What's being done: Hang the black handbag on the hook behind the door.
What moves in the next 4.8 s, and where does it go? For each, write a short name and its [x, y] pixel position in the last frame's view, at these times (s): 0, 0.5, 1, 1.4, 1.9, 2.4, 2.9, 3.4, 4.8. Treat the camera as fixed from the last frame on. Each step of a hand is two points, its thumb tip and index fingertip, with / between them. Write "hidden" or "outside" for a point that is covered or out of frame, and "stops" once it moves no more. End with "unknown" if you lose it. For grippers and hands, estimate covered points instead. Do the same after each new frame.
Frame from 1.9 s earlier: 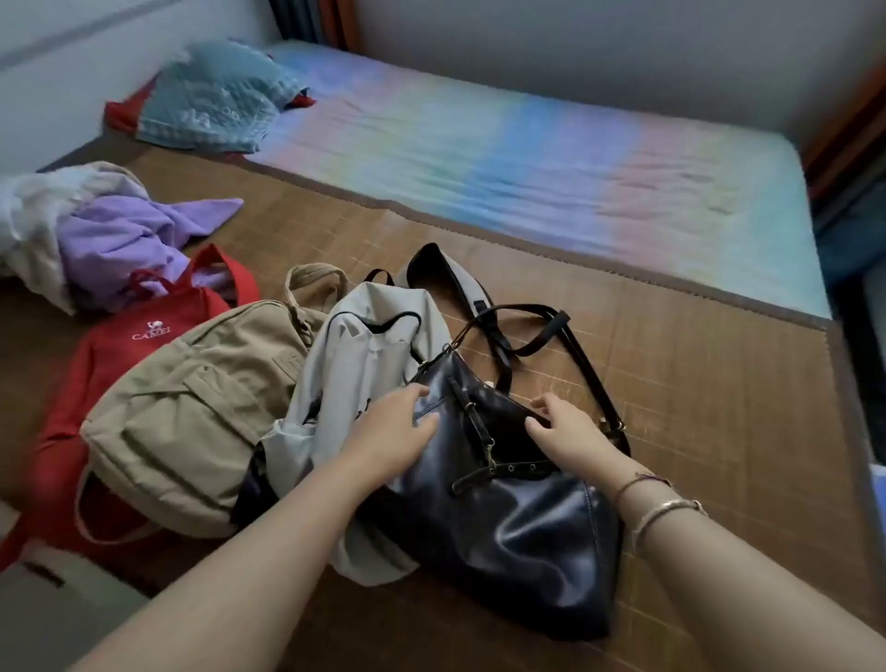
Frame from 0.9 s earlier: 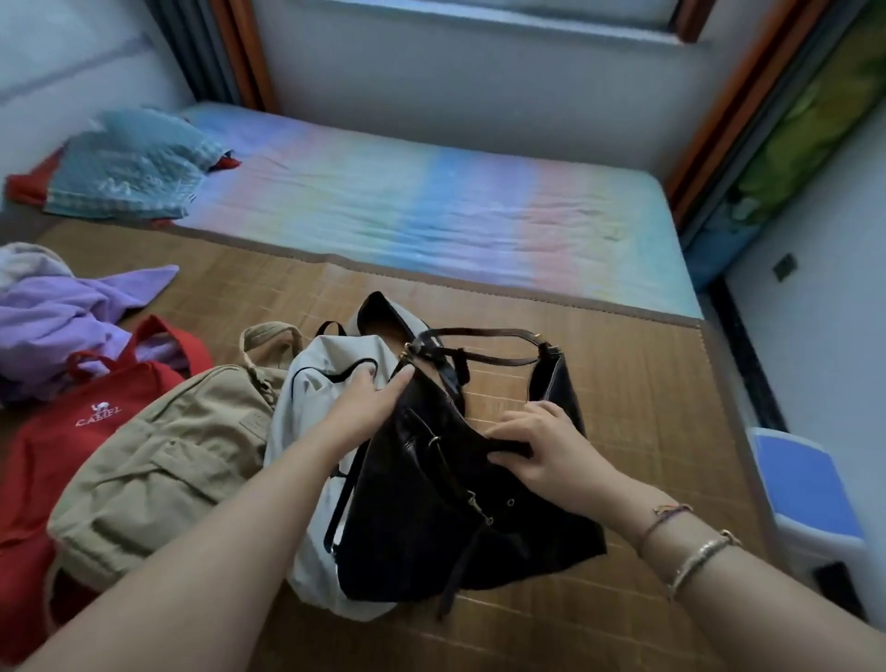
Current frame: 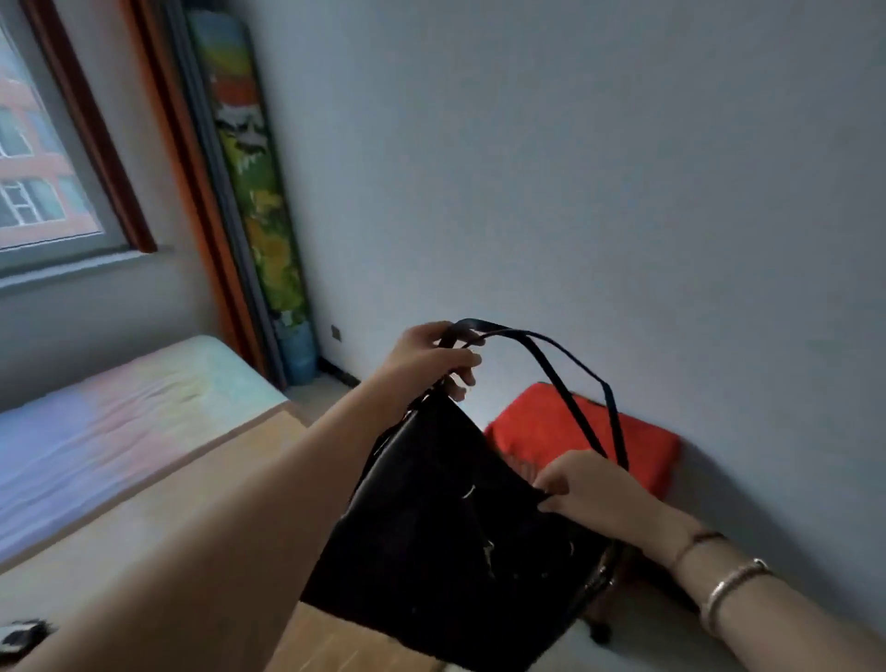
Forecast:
black leather handbag: [450, 547] outside outside hidden hidden hidden hidden hidden hidden
left hand: [475, 365]/[482, 353] outside outside unknown
right hand: [538, 504]/[533, 502] outside unknown

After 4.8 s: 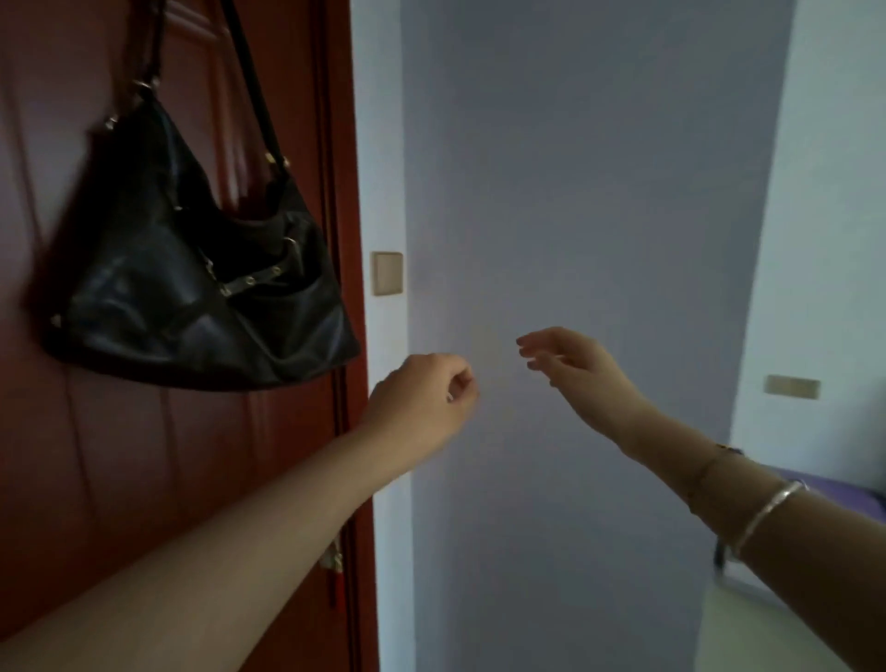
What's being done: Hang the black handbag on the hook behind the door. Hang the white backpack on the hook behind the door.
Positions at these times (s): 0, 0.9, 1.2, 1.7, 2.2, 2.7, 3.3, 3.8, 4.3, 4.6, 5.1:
left hand: [476, 382]/[474, 397] outside outside outside outside outside outside outside outside unknown
right hand: [540, 356]/[513, 345] outside outside outside unknown

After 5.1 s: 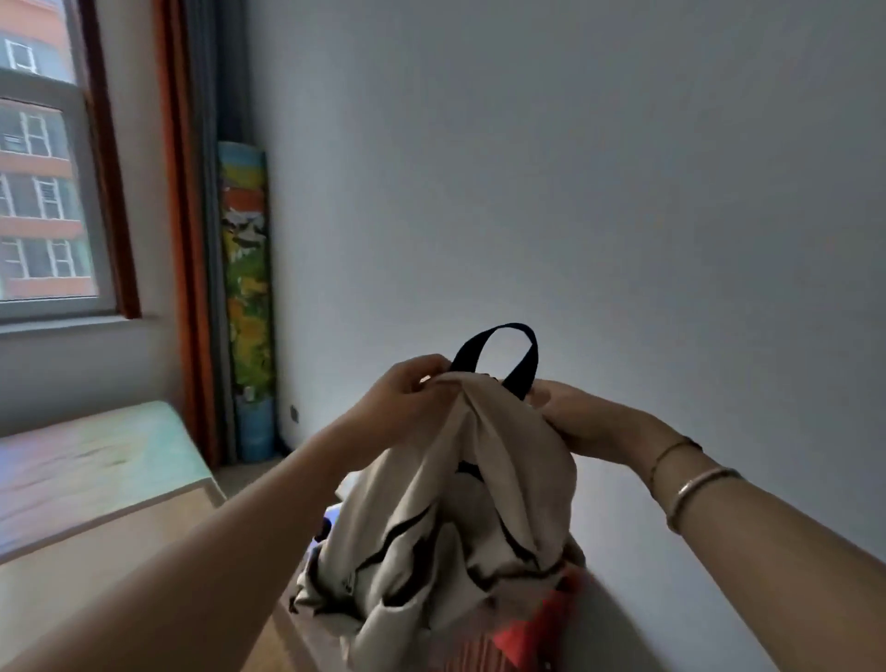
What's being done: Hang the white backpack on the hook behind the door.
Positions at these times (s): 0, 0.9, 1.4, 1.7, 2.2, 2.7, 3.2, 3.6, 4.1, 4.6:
white backpack with black trim: [443, 520] outside outside hidden hidden hidden hidden hidden hidden hidden
left hand: [452, 386]/[460, 396] outside unknown
right hand: [507, 420]/[478, 397] outside outside unknown

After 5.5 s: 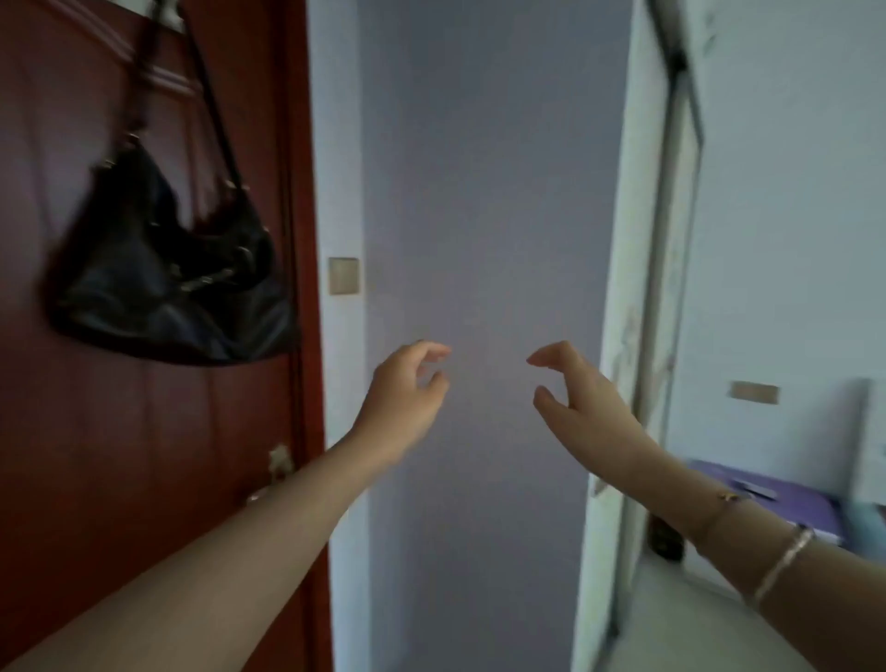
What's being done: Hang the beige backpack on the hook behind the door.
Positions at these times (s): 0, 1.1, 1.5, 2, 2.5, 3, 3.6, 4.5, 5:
left hand: [437, 372]/[451, 351] outside outside outside outside outside outside unknown
right hand: [535, 384]/[525, 355] outside outside outside outside outside outside unknown

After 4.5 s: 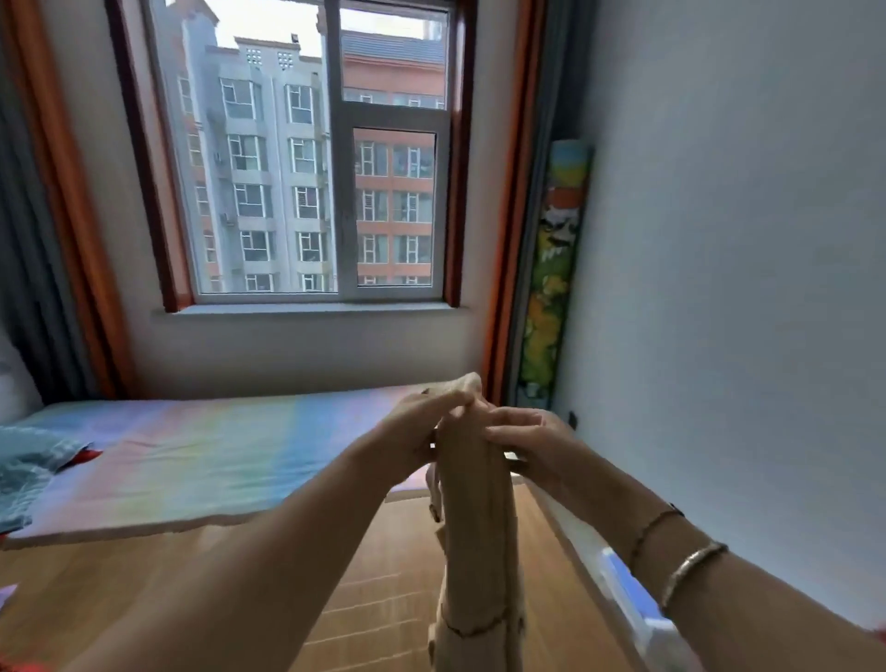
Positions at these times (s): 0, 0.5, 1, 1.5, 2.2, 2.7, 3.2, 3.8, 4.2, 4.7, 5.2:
beige backpack: [475, 540] [742, 601] hidden hidden hidden hidden hidden hidden hidden hidden hidden
left hand: [478, 397]/[489, 407] [784, 491]/[824, 480] unknown
right hand: [479, 434]/[466, 428] outside unknown

